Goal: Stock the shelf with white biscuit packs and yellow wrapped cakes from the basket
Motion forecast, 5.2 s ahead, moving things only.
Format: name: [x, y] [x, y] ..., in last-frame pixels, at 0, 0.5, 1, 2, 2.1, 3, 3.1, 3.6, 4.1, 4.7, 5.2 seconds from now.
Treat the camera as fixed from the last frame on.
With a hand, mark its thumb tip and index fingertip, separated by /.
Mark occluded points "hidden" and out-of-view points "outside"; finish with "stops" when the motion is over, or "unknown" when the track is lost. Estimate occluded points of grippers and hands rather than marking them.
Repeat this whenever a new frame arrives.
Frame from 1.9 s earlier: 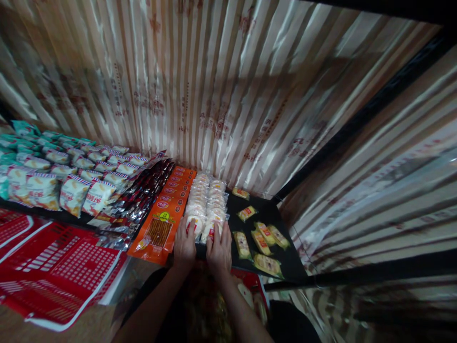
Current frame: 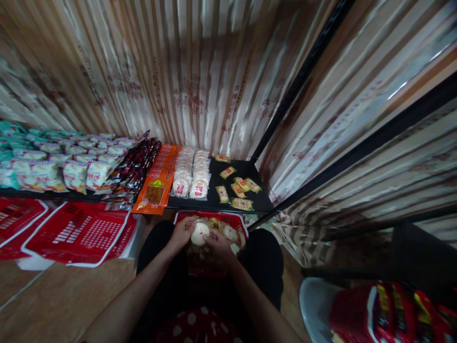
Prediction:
round white biscuit pack with red label: [200, 233] [199, 221] [198, 222] [198, 217] [197, 208] [200, 191] stops
left hand: [194, 227]/[196, 220] [197, 225]/[193, 218] [185, 220]/[191, 214] [190, 211]/[193, 199] [186, 207]/[188, 197] [196, 202]/[198, 194] [197, 201]/[198, 193] [195, 211]/[197, 202] [188, 243]/[186, 231] [193, 240]/[191, 232] [192, 242]/[195, 235]

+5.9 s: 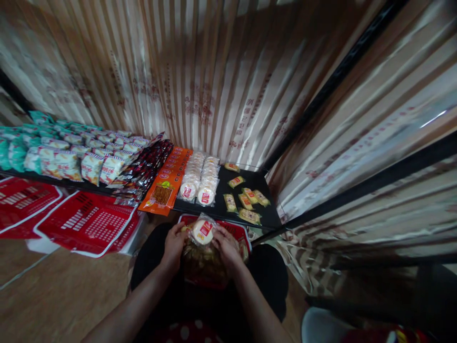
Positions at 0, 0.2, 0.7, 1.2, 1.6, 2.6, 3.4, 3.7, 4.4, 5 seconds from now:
round white biscuit pack with red label: [203, 231] [201, 227] [197, 244] [190, 246] [193, 223] [188, 195] stops
left hand: [188, 233]/[186, 225] [195, 240]/[194, 236] [192, 247]/[195, 239] [182, 245]/[184, 240] [183, 226]/[182, 211] [189, 199]/[182, 187] [190, 216]/[191, 204] [200, 262]/[208, 256] [199, 266]/[203, 267] [202, 268]/[202, 246]

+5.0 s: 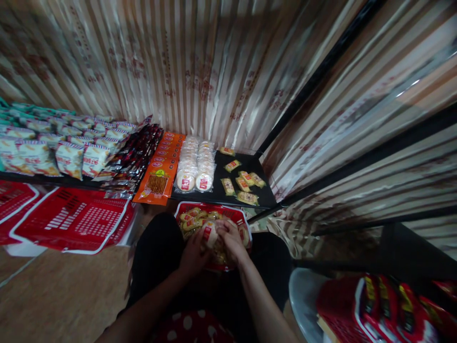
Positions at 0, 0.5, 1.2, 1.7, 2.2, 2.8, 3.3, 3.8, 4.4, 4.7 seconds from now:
round white biscuit pack with red label: [208, 233] [206, 232] [207, 194] [206, 186] stops
left hand: [207, 252]/[205, 231] [204, 239]/[199, 226] [199, 202]/[197, 189] [201, 189]/[191, 175] [205, 188]/[196, 174] [205, 186]/[204, 174] stops
right hand: [217, 228]/[216, 223] [216, 225]/[214, 222] [213, 192]/[214, 191] [212, 186]/[213, 185] [212, 186]/[214, 184] [216, 167]/[219, 167] [217, 158]/[218, 160] [219, 146]/[212, 148] [217, 140]/[211, 142] [202, 152]/[201, 148]

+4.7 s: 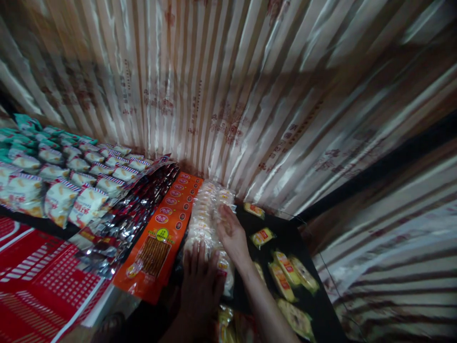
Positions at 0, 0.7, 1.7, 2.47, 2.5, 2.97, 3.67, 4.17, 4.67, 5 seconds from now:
left hand: [221, 275]/[218, 253] [218, 276]/[218, 257] [217, 272]/[212, 249] [216, 275]/[213, 252] [216, 275]/[213, 252] [208, 282]/[206, 257] [201, 324]/[206, 297] outside outside outside/[213, 341]
right hand: [220, 221]/[219, 211] [186, 239]/[185, 223] [177, 216]/[180, 214] [224, 283]/[228, 268] [224, 282]/[228, 267] [222, 284]/[235, 266] [241, 338]/[236, 317] outside outside outside

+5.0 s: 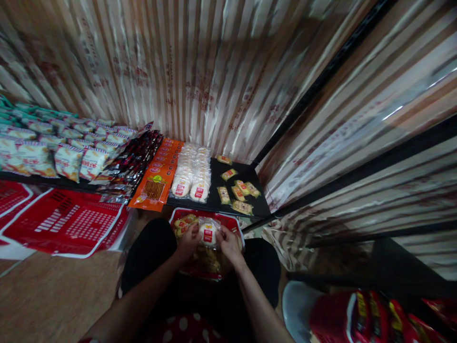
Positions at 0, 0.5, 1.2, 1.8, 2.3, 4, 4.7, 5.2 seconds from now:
round white biscuit pack with red label: [208, 233] [199, 232] [181, 196] [181, 192] stops
round white biscuit pack with red label: hidden hidden hidden hidden hidden hidden [204, 224] [201, 198]
left hand: [200, 234]/[200, 225] [192, 233]/[193, 232] [181, 207]/[177, 194] [181, 200]/[180, 188] [184, 193]/[184, 187] [207, 253]/[208, 245] [198, 228]/[196, 221] [193, 201]/[192, 196]
right hand: [217, 232]/[213, 232] [204, 234]/[203, 234] [187, 197]/[186, 198] [200, 198]/[201, 190] [202, 198]/[202, 193] [224, 243]/[218, 226] [210, 227]/[212, 228] [207, 200]/[206, 199]

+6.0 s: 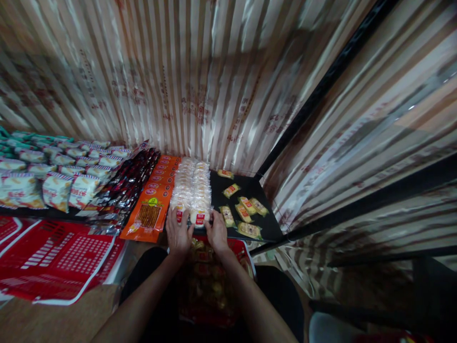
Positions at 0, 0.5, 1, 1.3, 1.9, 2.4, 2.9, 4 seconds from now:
round white biscuit pack with red label: hidden hidden hidden [240, 267] [208, 265] [198, 273] [196, 262] [198, 224]
left hand: [191, 224]/[187, 212] [193, 226]/[187, 212] [206, 276]/[213, 264] [203, 292]/[212, 283] [201, 272]/[203, 263] [194, 271]/[199, 259] [191, 261]/[191, 248] [189, 225]/[181, 211]
right hand: [208, 222]/[209, 212] [204, 228]/[212, 213] [244, 268]/[244, 262] [245, 272]/[244, 255] [218, 270]/[221, 247] [203, 271]/[199, 259] [204, 267]/[204, 260] [207, 225]/[208, 219]

